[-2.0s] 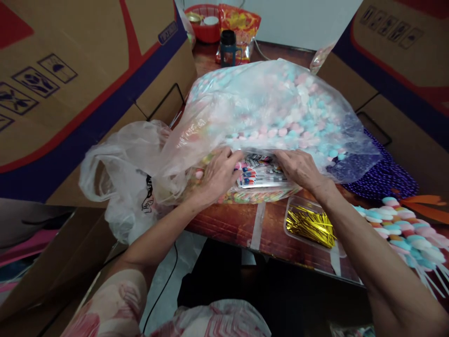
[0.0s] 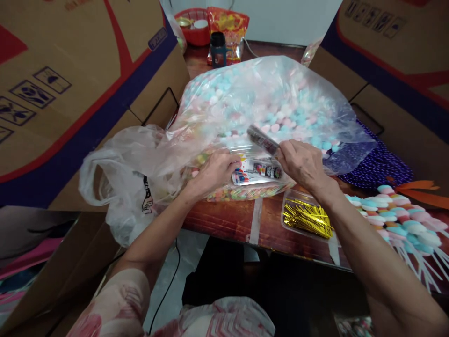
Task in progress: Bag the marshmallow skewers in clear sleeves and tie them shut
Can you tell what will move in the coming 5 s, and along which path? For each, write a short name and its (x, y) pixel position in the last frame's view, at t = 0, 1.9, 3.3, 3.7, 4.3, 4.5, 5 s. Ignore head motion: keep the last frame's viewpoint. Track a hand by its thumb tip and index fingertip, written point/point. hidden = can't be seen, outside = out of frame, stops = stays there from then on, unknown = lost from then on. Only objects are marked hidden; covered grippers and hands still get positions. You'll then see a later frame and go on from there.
printed clear sleeve: hidden (261, 156) (231, 167) (264, 225) (303, 268) (303, 270) (294, 255)
left hand: (237, 165)/(238, 171) (252, 157)/(261, 156) (237, 166)/(224, 173) (263, 218)/(255, 213) (307, 263)/(296, 248) (323, 283)/(306, 265) (303, 252)/(293, 247)

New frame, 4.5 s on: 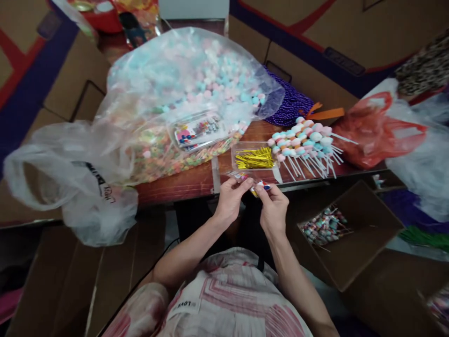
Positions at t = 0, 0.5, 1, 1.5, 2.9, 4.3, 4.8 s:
printed clear sleeve: (248, 183) (244, 179) (245, 172) (234, 160) (228, 157) (225, 160) (226, 161)
pastel marshmallow skewer: (276, 151) (276, 151) (276, 151) (276, 151) (246, 176) (237, 174) (236, 174)
left hand: (255, 179)/(249, 179) (246, 172)/(243, 175) (239, 159)/(235, 164) (223, 153)/(226, 155) (239, 158)/(235, 158) (227, 155)/(228, 160) (232, 161)/(231, 161)
right hand: (255, 186)/(256, 188) (263, 179)/(261, 191) (282, 168)/(275, 184) (294, 157)/(288, 160) (257, 190)/(251, 192) (247, 185)/(246, 194) (244, 186)/(245, 194)

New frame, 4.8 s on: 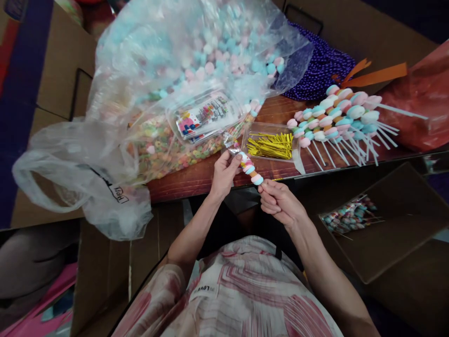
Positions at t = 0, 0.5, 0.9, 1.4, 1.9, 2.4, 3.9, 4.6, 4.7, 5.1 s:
printed clear sleeve: (237, 154) (233, 155) (233, 156) (231, 157) (232, 158) (233, 158) (231, 161) (236, 150) (235, 148) (248, 146)
pastel marshmallow skewer: (249, 168) (250, 171) (245, 170) (242, 170) (242, 169) (239, 164) (231, 161) (236, 152) (235, 151) (248, 148)
left hand: (243, 153)/(242, 153) (238, 154)/(240, 156) (239, 156)/(240, 154) (229, 148)/(235, 153) (233, 152)/(242, 160) (244, 163)/(253, 168) (247, 171)/(252, 171) (242, 165)/(236, 172) (243, 164)/(235, 172) (247, 160)/(243, 162)
right hand: (259, 183)/(261, 191) (267, 182)/(267, 191) (258, 183)/(259, 193) (255, 187)/(251, 189) (256, 186)/(250, 190) (253, 181)/(248, 185) (243, 185)/(245, 186) (287, 138)/(282, 145) (287, 139)/(281, 144) (273, 151)/(272, 156)

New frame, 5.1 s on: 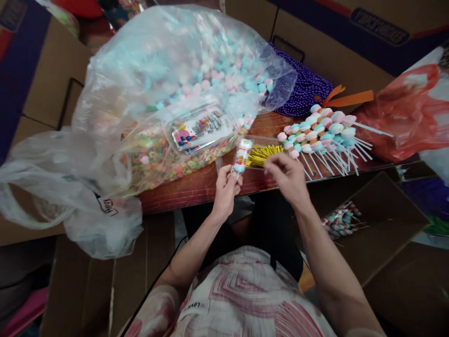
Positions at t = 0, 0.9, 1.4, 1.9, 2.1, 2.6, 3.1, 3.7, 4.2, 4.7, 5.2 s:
printed clear sleeve: (241, 157) (254, 166) (261, 170) (260, 164) (259, 209) (311, 202) hidden hidden hidden hidden hidden
pastel marshmallow skewer: (241, 158) (254, 166) (261, 170) (260, 165) (259, 209) (310, 203) hidden hidden hidden hidden hidden
gold twist tie: (262, 167) (246, 187) (252, 187) (254, 185) (281, 194) (303, 223) hidden hidden hidden hidden hidden
printed clear sleeve: hidden hidden hidden hidden hidden hidden hidden (205, 125) (232, 145) (253, 181) (259, 190)
left hand: (240, 170)/(236, 172) (248, 182)/(243, 187) (255, 186)/(251, 185) (259, 184)/(252, 186) (263, 178)/(273, 194) (312, 224)/(315, 236) (199, 127)/(202, 124) (199, 123)/(198, 122) (233, 144)/(234, 150) (255, 174)/(252, 168) (264, 185)/(263, 197)
right hand: (265, 162)/(264, 167) (251, 185)/(253, 190) (254, 185)/(254, 189) (258, 188)/(251, 190) (281, 197)/(275, 202) (302, 231)/(298, 227) unknown

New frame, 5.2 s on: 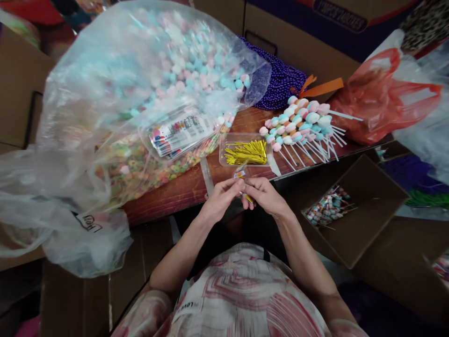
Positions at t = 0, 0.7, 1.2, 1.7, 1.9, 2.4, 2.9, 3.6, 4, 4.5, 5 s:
printed clear sleeve: (243, 186) (244, 180) (239, 177) (245, 178) (247, 179) (239, 172) (232, 166) (235, 158) (233, 153) (233, 152) (230, 145)
pastel marshmallow skewer: (270, 139) (270, 139) (270, 139) (270, 139) (270, 139) (270, 139) (270, 139) (264, 136) (274, 126) (258, 130) (261, 120)
clear plastic twist-tie tray: (244, 150) (244, 150) (244, 150) (244, 150) (244, 150) (244, 150) (244, 150) (242, 149) (241, 149) (240, 143) (249, 142)
bunch of gold twist ties: (246, 153) (246, 153) (246, 153) (246, 153) (246, 153) (246, 153) (246, 153) (252, 171) stops
left hand: (246, 181)/(248, 193) (239, 167)/(241, 175) (230, 165)/(230, 170) (239, 168)/(238, 171) (243, 174)/(245, 175) (229, 161)/(228, 166) (222, 155)/(222, 161) (224, 149)/(224, 155) (221, 144)/(220, 150) (221, 143)/(220, 148) (215, 137)/(215, 143)
right hand: (236, 186)/(241, 197) (258, 175)/(259, 193) (276, 173)/(263, 185) (252, 188)/(249, 182) (254, 182)/(246, 188) (277, 168)/(267, 169) (283, 152)/(279, 155) (273, 154)/(268, 156) (284, 145)/(279, 147) (266, 150)/(264, 154) (269, 136)/(269, 140)

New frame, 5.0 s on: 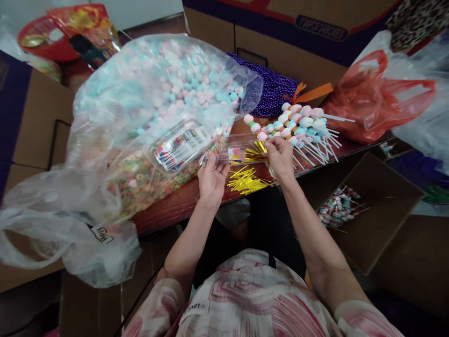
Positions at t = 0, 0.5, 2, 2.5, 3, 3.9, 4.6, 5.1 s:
printed clear sleeve: (227, 154) (225, 159) (231, 169) (222, 177) (199, 183) (194, 183) stops
pastel marshmallow skewer: (255, 128) (261, 160) (234, 174) (220, 175) (199, 182) (194, 183) stops
left hand: (213, 148)/(214, 154) (213, 154)/(214, 160) (237, 171)/(234, 169) (231, 180)/(232, 179) (207, 192)/(207, 195) (242, 191)/(243, 177) (240, 181)/(241, 170) (238, 178)/(241, 180)
right hand: (264, 144)/(265, 147) (278, 177)/(274, 178) (248, 188)/(248, 195) (239, 198)/(241, 210) (271, 180)/(273, 170) (255, 178)/(253, 171) (252, 185)/(242, 174) (250, 176)/(247, 178)

